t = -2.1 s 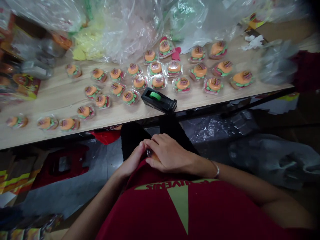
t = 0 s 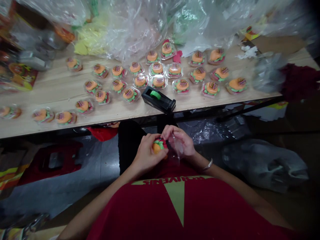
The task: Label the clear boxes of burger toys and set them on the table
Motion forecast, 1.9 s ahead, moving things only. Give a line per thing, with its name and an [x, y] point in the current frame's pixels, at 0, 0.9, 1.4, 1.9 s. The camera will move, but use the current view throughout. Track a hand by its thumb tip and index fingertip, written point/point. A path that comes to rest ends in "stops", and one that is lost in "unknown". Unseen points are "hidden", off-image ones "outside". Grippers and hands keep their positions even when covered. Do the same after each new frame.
clear box with burger toy: [161, 147] [155, 151] [155, 149] [158, 152]
left hand: [165, 150]/[163, 138] [144, 139]/[158, 134] [152, 151]/[153, 136] [149, 148]/[155, 143]
right hand: [174, 134]/[169, 140] [159, 140]/[152, 138] [158, 140]/[153, 134] [166, 143]/[162, 139]

